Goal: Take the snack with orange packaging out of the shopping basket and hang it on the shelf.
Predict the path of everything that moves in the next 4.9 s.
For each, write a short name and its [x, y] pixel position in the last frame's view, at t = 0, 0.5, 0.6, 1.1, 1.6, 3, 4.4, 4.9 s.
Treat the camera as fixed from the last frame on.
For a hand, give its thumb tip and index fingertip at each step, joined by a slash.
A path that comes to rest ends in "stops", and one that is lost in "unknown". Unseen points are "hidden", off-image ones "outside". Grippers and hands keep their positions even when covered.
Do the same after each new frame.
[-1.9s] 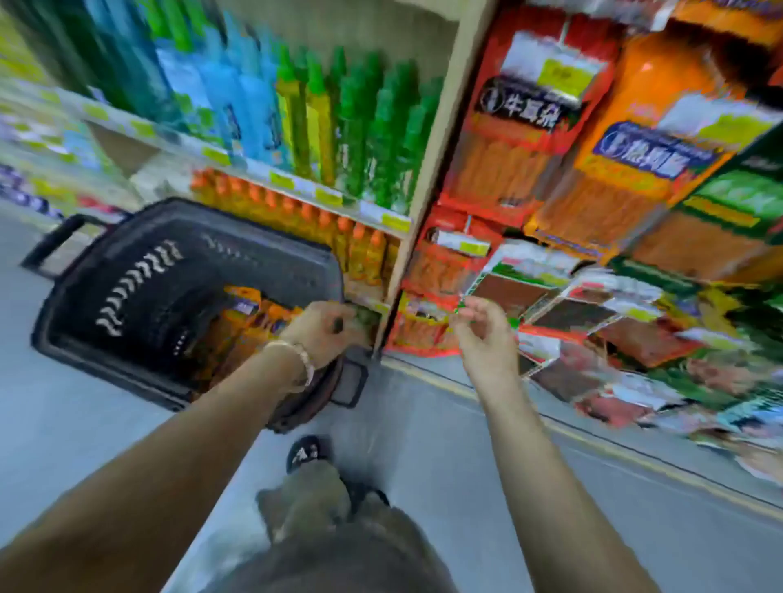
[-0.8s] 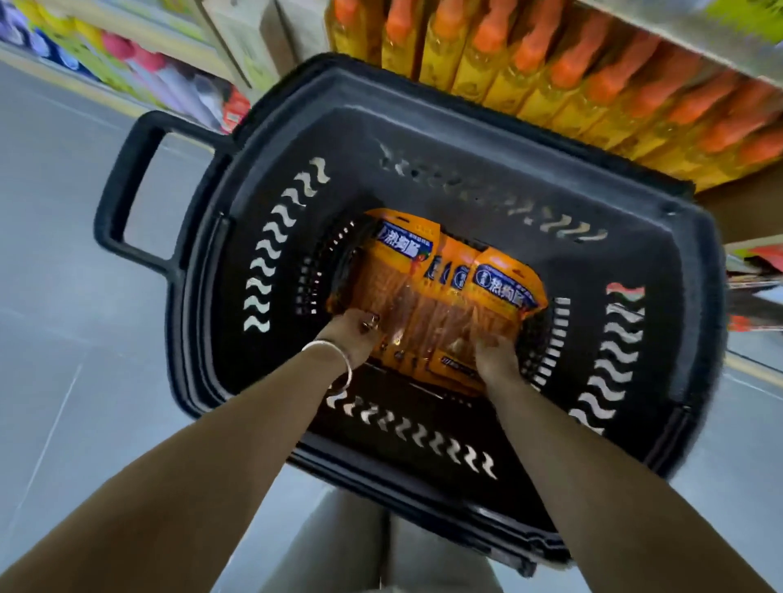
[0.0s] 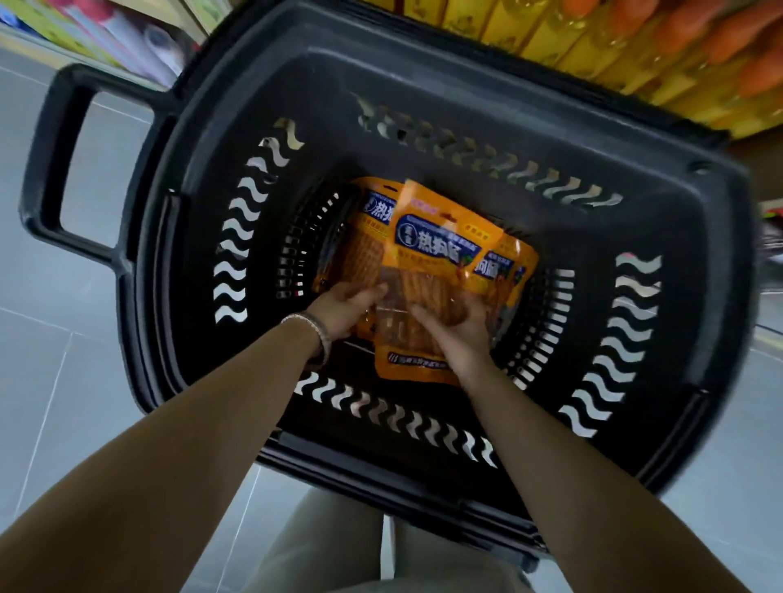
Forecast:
orange snack packet: [428, 284] [359, 275] [366, 274] [370, 265] [689, 337] hidden hidden hidden
orange snack packet: hidden [461, 293] [458, 293] [467, 289] outside hidden hidden hidden
left hand: [389, 286]/[379, 294] [337, 276]/[339, 282] [347, 273]/[355, 283] [362, 278]/[362, 266] [589, 265]/[601, 309] unknown
right hand: [412, 305]/[444, 293] [438, 291]/[486, 293] [428, 293]/[490, 292] [441, 299]/[477, 272] outside unknown

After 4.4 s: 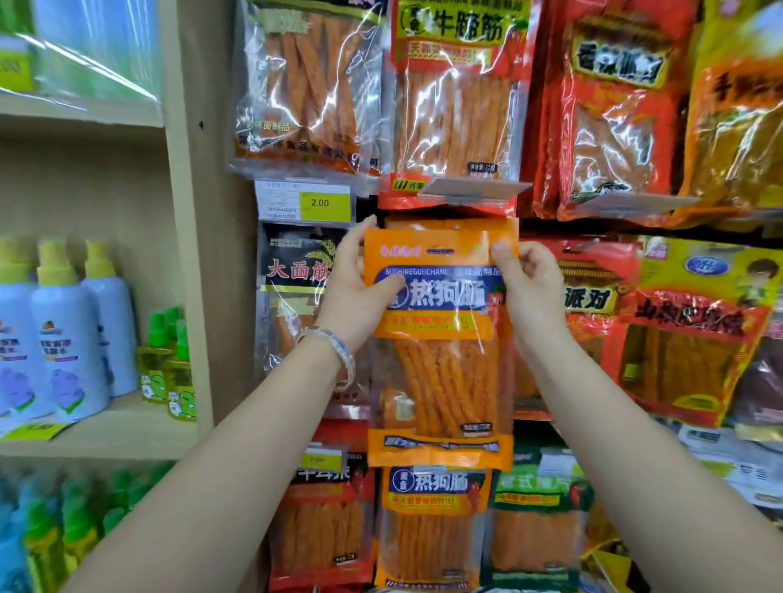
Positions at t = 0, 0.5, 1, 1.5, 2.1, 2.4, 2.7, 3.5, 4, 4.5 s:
orange snack packet: [440, 348] [455, 320] [461, 310] [453, 314] [436, 298] [429, 291] [412, 293] stops
left hand: [405, 275]/[385, 221] [416, 258]/[414, 190] [418, 269]/[410, 201] [431, 275]/[415, 202] [426, 354]/[405, 297] [426, 345]/[404, 291] [426, 378]/[427, 344] outside outside outside
right hand: [495, 242]/[501, 264] [509, 228]/[519, 247] [514, 223]/[513, 236] [510, 231]/[518, 245] [449, 348]/[454, 310] [449, 343]/[445, 301] [453, 367]/[453, 342] outside outside outside

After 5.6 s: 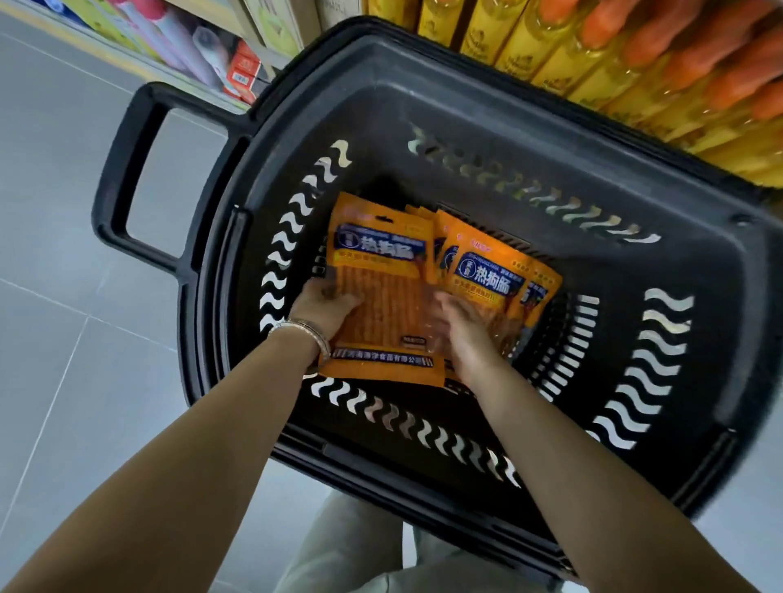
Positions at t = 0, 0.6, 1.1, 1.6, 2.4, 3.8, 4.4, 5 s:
orange snack packet: [383, 293] [369, 301] [388, 289] outside hidden hidden hidden hidden
orange snack packet: [480, 293] [456, 299] [519, 335] outside hidden hidden hidden hidden
left hand: [363, 289]/[337, 282] [368, 302]/[355, 288] [374, 270]/[371, 285] outside unknown
right hand: [441, 299]/[434, 295] [439, 317]/[475, 313] [523, 318]/[533, 314] outside unknown

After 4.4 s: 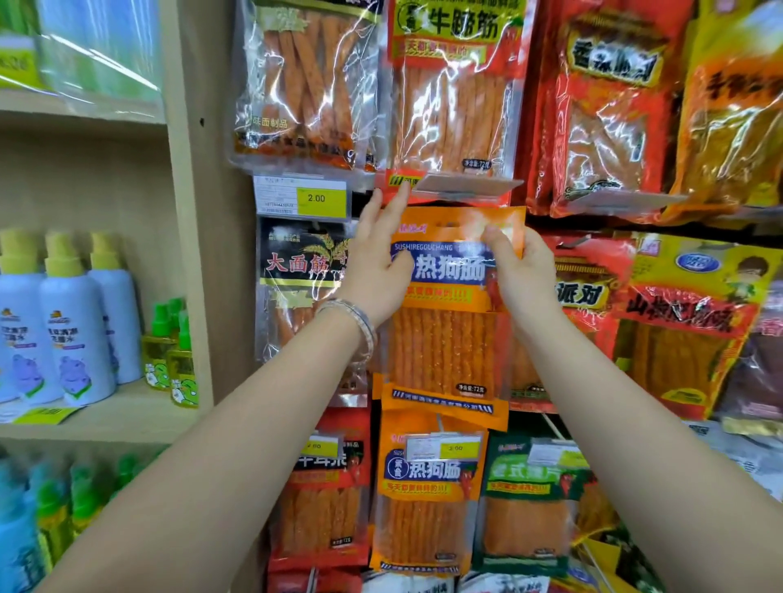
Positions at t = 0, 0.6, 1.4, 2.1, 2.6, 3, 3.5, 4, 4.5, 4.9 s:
orange snack packet: [450, 318] [440, 313] [431, 293] [406, 396] stops
left hand: [399, 249]/[402, 175] [421, 310]/[424, 259] [428, 363]/[414, 311] outside outside outside outside outside outside outside
right hand: [489, 226]/[483, 247] [477, 260]/[509, 239] [458, 344]/[453, 304] outside outside outside outside outside outside outside

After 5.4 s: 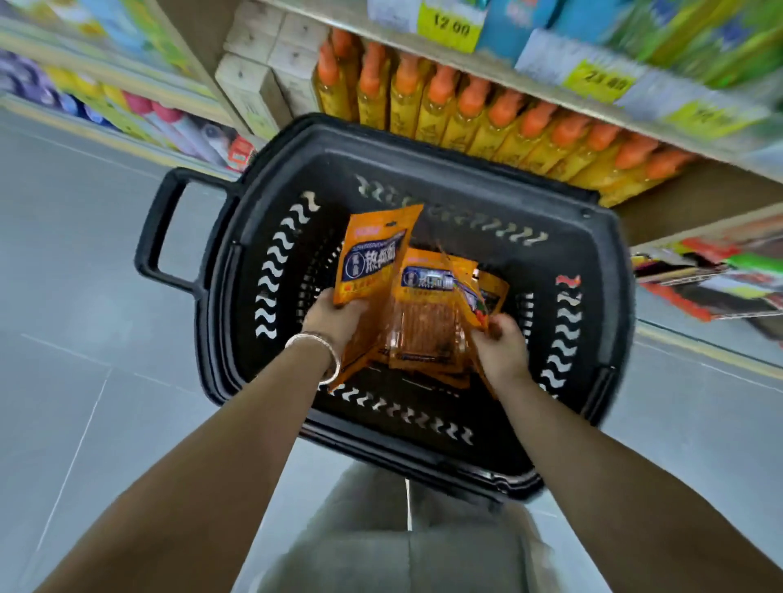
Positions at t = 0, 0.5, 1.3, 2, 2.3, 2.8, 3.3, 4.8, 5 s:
orange snack packet: [367, 293] [534, 309] hidden hidden hidden hidden hidden hidden hidden
orange snack packet: [475, 318] [703, 379] hidden hidden hidden hidden hidden hidden hidden
left hand: [364, 299]/[354, 292] [566, 320]/[541, 272] unknown
right hand: [473, 327]/[476, 321] [765, 434]/[744, 393] unknown

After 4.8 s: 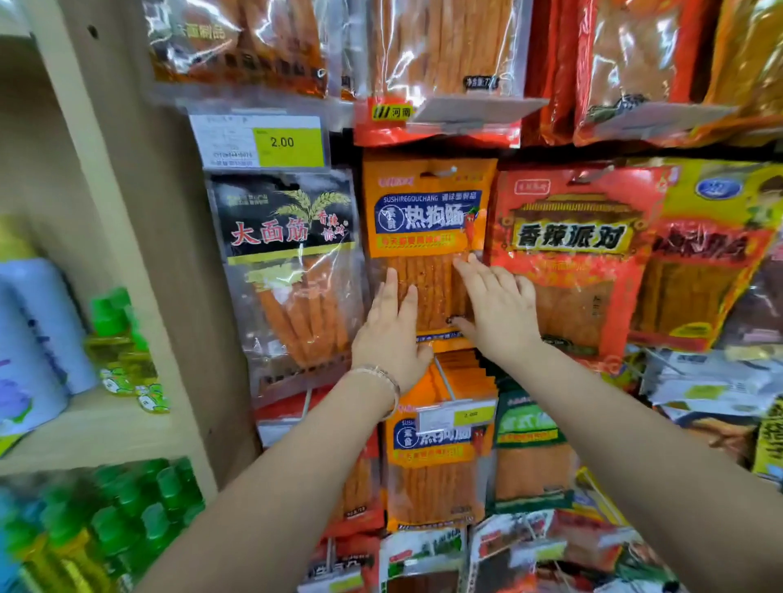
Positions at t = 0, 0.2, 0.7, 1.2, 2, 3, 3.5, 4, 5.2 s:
orange snack packet: [426, 251] [427, 269] stops
orange snack packet: hidden hidden outside outside outside outside outside outside [311, 531]
orange snack packet: hidden hidden hidden outside outside outside outside outside [553, 511]
left hand: [428, 341]/[411, 279] [430, 351]/[416, 295] outside outside outside outside outside outside [234, 473]/[250, 497]
right hand: [456, 323]/[459, 260] [465, 319]/[462, 266] outside outside outside outside outside outside [639, 476]/[608, 447]

